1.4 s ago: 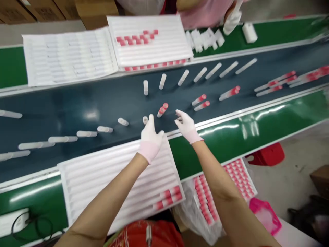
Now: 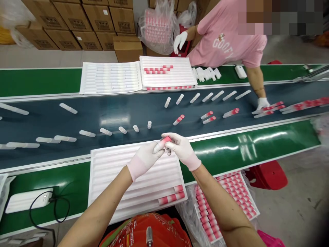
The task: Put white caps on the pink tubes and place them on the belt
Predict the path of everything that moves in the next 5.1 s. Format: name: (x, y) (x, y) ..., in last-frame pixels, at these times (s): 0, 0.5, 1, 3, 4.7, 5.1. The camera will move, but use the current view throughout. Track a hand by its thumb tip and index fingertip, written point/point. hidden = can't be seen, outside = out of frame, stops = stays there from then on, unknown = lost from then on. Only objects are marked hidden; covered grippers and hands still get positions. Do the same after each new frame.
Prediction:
white tube: (158, 148) (165, 123) (198, 120) stops
pink gradient cap: (166, 141) (168, 119) (203, 117) stops
white tube: (150, 125) (150, 125) (146, 134) (199, 124) stops
white tube: (136, 128) (136, 128) (136, 128) (150, 124) (166, 120) (180, 122)
white tube: (122, 130) (122, 130) (122, 130) (122, 130) (122, 130) (146, 132)
left hand: (164, 149)/(161, 153) (157, 128)/(150, 118) (148, 137)/(148, 132) (153, 127)/(153, 126) (154, 130)/(148, 120) (148, 129)/(148, 129)
right hand: (165, 144)/(162, 136) (165, 121)/(165, 118) (163, 207)/(155, 204) (174, 163)/(171, 155) (166, 120)/(165, 119) (178, 170)/(170, 167)

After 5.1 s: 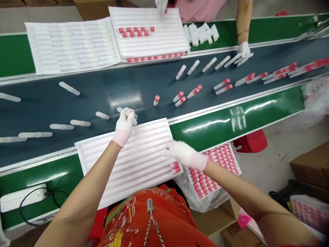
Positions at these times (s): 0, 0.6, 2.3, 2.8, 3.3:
white tube: (132, 115) (147, 149) (171, 105) stops
pink gradient cap: hidden (159, 155) (175, 101) stops
white tube: (120, 110) (120, 110) (133, 105) (128, 139) hidden
pink gradient cap: hidden (178, 168) (178, 168) (177, 167) (159, 146)
left hand: (134, 111)/(134, 111) (150, 155)/(151, 147) (137, 108)/(136, 106) (133, 138)/(133, 131) unknown
right hand: (170, 150)/(163, 148) (160, 148)/(157, 146) (172, 125)/(174, 116) (177, 168)/(176, 169) (159, 149)/(152, 142)

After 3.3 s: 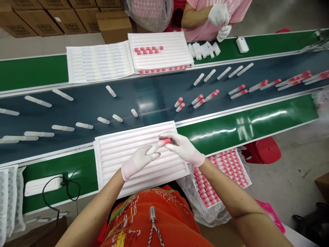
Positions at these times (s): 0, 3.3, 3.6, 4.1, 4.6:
pink gradient cap: (165, 142) (174, 100) stops
white tube: (134, 113) (112, 181) (119, 157) (128, 131) (144, 126)
pink gradient cap: hidden hidden hidden (139, 117) (144, 105)
white tray of pink caps: (220, 177) (142, 165) (137, 163) stops
right hand: (165, 144)/(159, 138) (198, 162)/(196, 159) (165, 124)/(169, 122) (154, 122)/(159, 113) (157, 124)/(154, 116)

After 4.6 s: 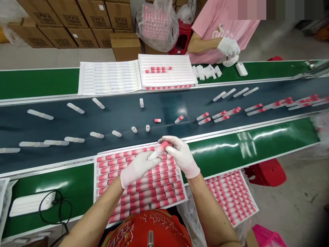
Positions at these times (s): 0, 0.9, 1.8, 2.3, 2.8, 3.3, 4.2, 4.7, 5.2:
white tube: (154, 154) (137, 135) (202, 118) stops
pink gradient cap: (164, 146) (137, 130) (203, 117) (206, 115) stops
white tube: (148, 128) (148, 128) (148, 128) (159, 126) (170, 143) (166, 145) (172, 121) stops
pink gradient cap: (157, 121) hidden hidden (189, 138) (192, 131) (175, 142) (176, 117) stops
white tube: (134, 129) (134, 129) (134, 129) (134, 129) (134, 129) (134, 129) (156, 125) (156, 151) (166, 148)
left hand: (161, 158)/(156, 163) (143, 151)/(143, 149) (160, 127)/(156, 116) (162, 127)/(161, 124) (174, 147)/(173, 148) (169, 148)/(167, 149) (157, 127)/(158, 125) (158, 153)/(157, 150) (167, 152)/(165, 153)
right hand: (164, 146)/(161, 136) (159, 98)/(155, 97) (186, 124)/(186, 125) (191, 132)/(190, 130) (187, 133)/(189, 124) (171, 143)/(170, 132) (173, 129)/(174, 121) (173, 151)/(171, 146) (169, 146)/(167, 140)

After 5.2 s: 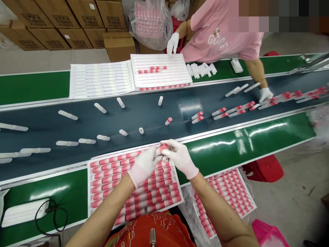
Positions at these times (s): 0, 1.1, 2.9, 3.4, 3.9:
white tube: (158, 152) (197, 121) stops
pink gradient cap: (163, 148) (203, 118) stops
white tube: (141, 130) (144, 143) (158, 146) (155, 140) (174, 120)
pink gradient cap: hidden (167, 158) (161, 141) (159, 134) (177, 116)
white tube: (123, 132) (123, 132) (123, 132) (123, 132) (143, 124)
left hand: (161, 155)/(159, 156) (146, 148)/(146, 141) (164, 151)/(165, 152) (158, 146)/(158, 146) (146, 130)/(146, 129)
right hand: (162, 149)/(160, 143) (167, 162)/(165, 160) (156, 148)/(154, 142) (157, 141)/(155, 135) (162, 129)/(167, 120)

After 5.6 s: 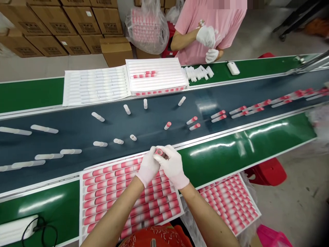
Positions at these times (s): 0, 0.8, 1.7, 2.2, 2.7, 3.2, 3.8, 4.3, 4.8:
pink gradient cap: (159, 152) (174, 132) stops
white tube: (133, 138) (134, 142) (136, 171) (142, 170) (155, 128) (159, 130) stops
pink gradient cap: hidden hidden hidden hidden (153, 125) (154, 133) stops
white tube: (119, 141) (119, 141) (119, 141) (119, 141) (119, 141) (114, 158) (133, 190) (134, 190) (152, 158)
pink gradient cap: hidden hidden hidden hidden hidden hidden (154, 164) (154, 164) (161, 154)
right hand: (158, 152)/(157, 147) (155, 176)/(152, 169) (157, 155)/(153, 144) (154, 162)/(150, 155) (156, 123)/(157, 120) (166, 179)/(163, 174) (156, 167)/(150, 154) (152, 171)/(147, 157) (157, 156)/(157, 150)

